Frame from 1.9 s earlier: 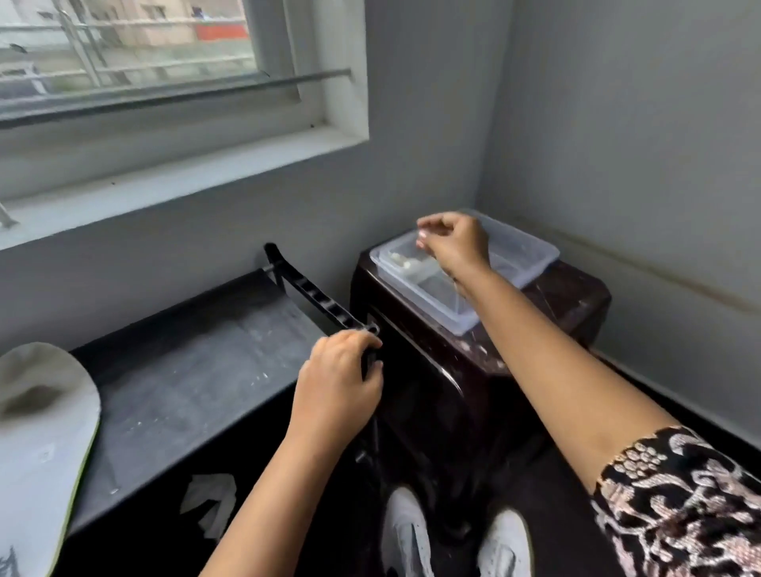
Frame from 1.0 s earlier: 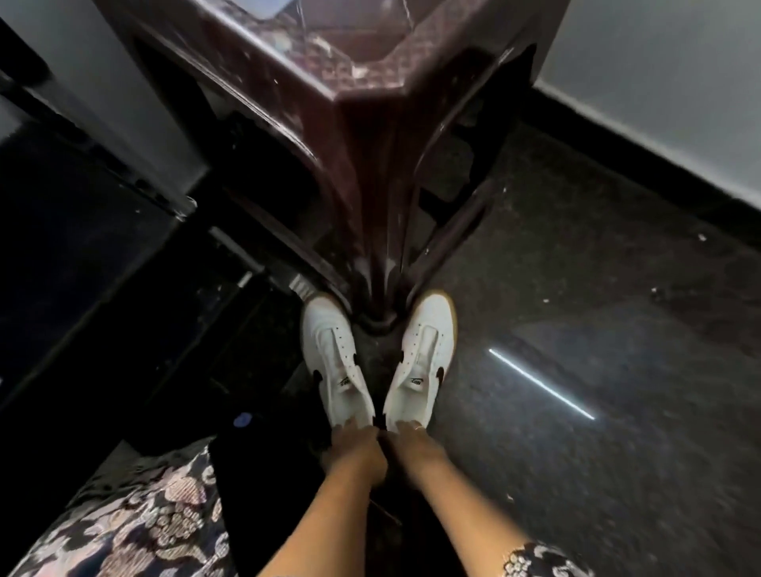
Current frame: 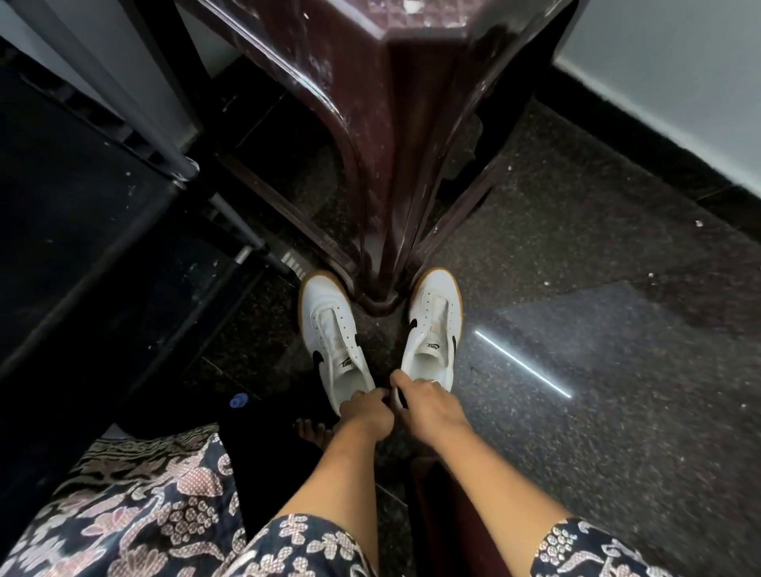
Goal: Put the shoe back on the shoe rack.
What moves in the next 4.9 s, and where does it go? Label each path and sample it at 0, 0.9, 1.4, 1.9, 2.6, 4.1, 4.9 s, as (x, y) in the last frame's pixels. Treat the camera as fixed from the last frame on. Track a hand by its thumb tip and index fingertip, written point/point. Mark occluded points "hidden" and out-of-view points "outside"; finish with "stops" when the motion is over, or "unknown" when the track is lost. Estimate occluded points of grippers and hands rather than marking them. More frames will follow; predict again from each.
white Nike sneaker (left foot): (334, 343) (334, 344) (329, 329) (358, 342) (190, 530) hidden hidden
white Nike sneaker (right foot): (432, 335) (414, 332) (424, 332) (453, 408) hidden hidden hidden
left hand: (381, 407)/(389, 390) (384, 448)/(379, 426) (368, 390)/(352, 368) (341, 325)/(342, 323) unknown
right hand: (407, 403)/(396, 381) (391, 418)/(381, 413) (411, 409)/(396, 400) (438, 403)/(430, 356) unknown

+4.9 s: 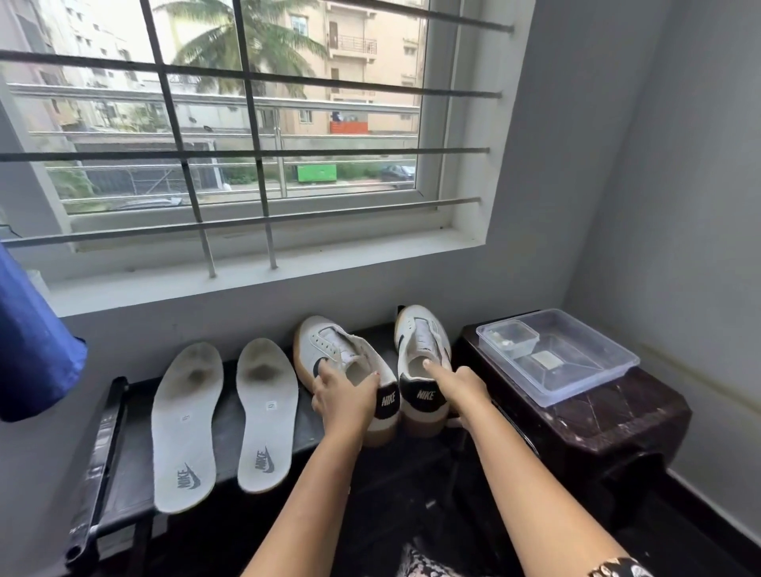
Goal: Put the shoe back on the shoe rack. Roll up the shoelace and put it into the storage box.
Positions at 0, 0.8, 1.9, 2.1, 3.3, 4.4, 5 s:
white Nike sneaker (right foot): (423, 366) (405, 362) (405, 352) (405, 352) (402, 355) (416, 354) (416, 354)
left hand: (374, 369)/(329, 360) (360, 389)/(332, 361) (366, 381)/(343, 363) (368, 380)/(356, 368) (366, 385)/(324, 368) (323, 522)/(321, 523) outside
right hand: (423, 361)/(447, 375) (441, 363)/(433, 364) (383, 406)/(366, 385) (384, 401)/(368, 380) (416, 396)/(424, 373) (336, 521)/(331, 516) outside

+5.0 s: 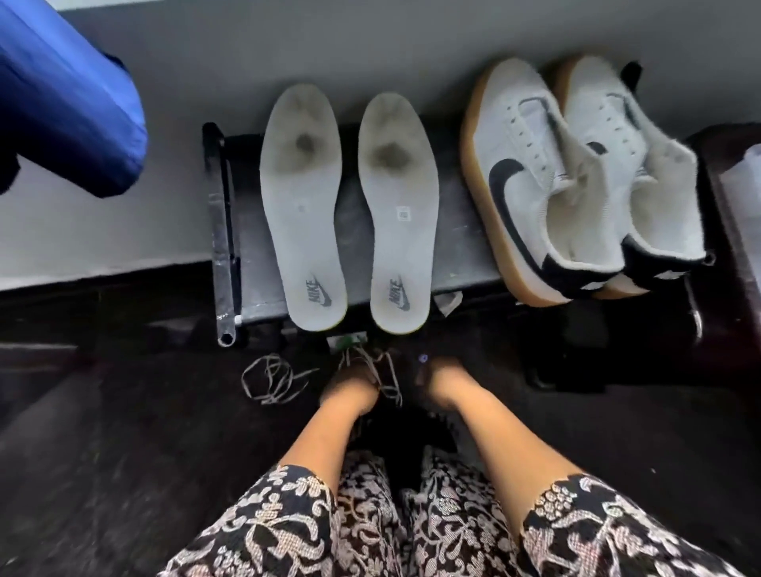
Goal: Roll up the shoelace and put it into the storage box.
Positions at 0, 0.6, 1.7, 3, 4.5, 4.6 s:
small blue plastic cap: (423, 358) (423, 358) (418, 360) (414, 398) outside outside
small blue plastic cap: hidden (332, 395) (332, 395) (369, 401) outside outside
left hand: (372, 385)/(372, 380) (326, 418)/(335, 413) (348, 415)/(352, 412) (373, 395)/(372, 385) outside outside
right hand: (426, 384)/(419, 375) (402, 413)/(388, 416) (422, 373)/(417, 359) (427, 383)/(416, 382) outside outside

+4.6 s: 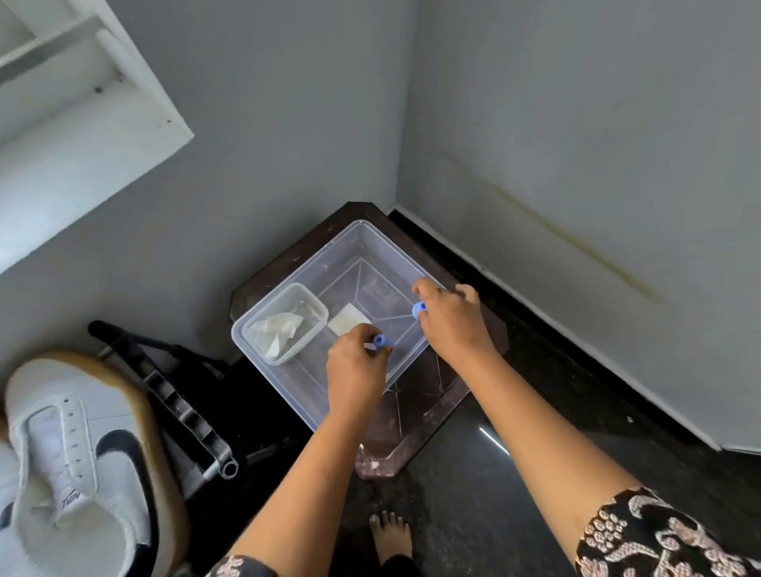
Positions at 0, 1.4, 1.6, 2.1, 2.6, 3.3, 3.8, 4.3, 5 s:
small blue plastic cap: (377, 343) (398, 339) stops
left hand: (387, 344)/(384, 338) (310, 455)/(310, 429) outside/(242, 550) outside outside outside outside outside unknown
right hand: (425, 309)/(418, 289) (338, 386)/(338, 375) (263, 499)/(262, 484) outside outside outside outside unknown

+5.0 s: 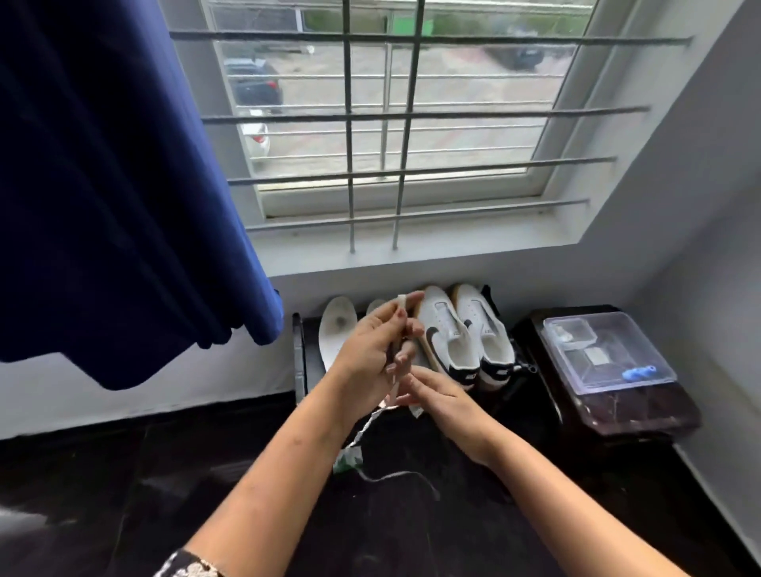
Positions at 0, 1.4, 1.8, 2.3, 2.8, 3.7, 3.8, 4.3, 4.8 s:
white shoelace: (386, 402) (458, 363) (445, 353) (446, 325) (388, 325) (405, 339) (415, 341) (371, 298) (407, 369)
left hand: (409, 311)/(429, 297) (444, 290)/(477, 305) (422, 267)/(449, 257) (429, 317)/(461, 341) (382, 262)/(398, 248) (409, 304)/(440, 324) (420, 300)/(462, 337) (351, 252)/(395, 248) (403, 293)/(451, 376)
right hand: (400, 374)/(381, 386) (455, 314)/(454, 333) (433, 321)/(427, 336) (449, 271)/(450, 291) (408, 315)/(421, 339) (423, 287)/(427, 299) (427, 271)/(431, 285) (395, 358)/(390, 363) (405, 326)/(405, 329)

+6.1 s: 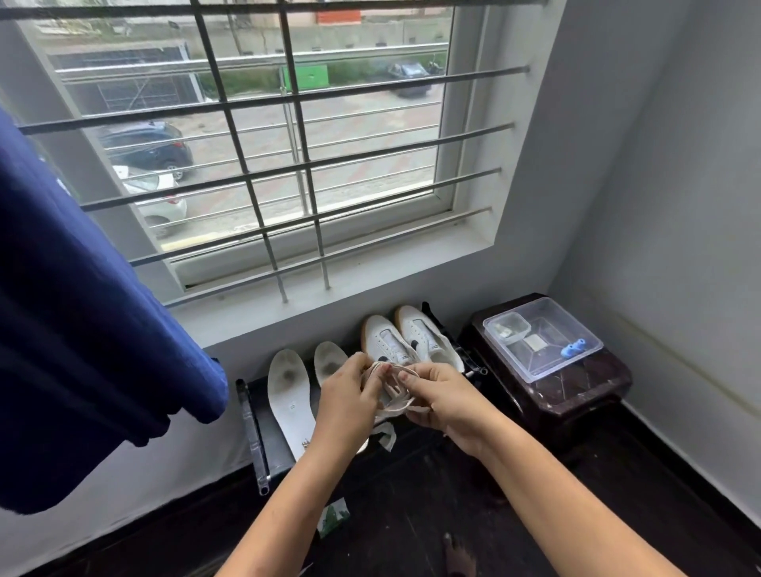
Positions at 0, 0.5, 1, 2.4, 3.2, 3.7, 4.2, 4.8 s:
white shoelace: (390, 388) (499, 353) (556, 340) (533, 366) (532, 369) (526, 362) (526, 362) hidden
left hand: (385, 363)/(384, 377) (490, 340)/(473, 336) (550, 338)/(543, 334) (519, 351)/(522, 352) (516, 351)/(520, 356) (510, 377)/(512, 378) (358, 535)/(361, 532) outside
right hand: (394, 372)/(385, 386) (510, 348)/(501, 347) (562, 339)/(555, 336) (540, 350)/(527, 346) (537, 361)/(532, 364) (525, 339)/(523, 343) (412, 476)/(409, 480) outside

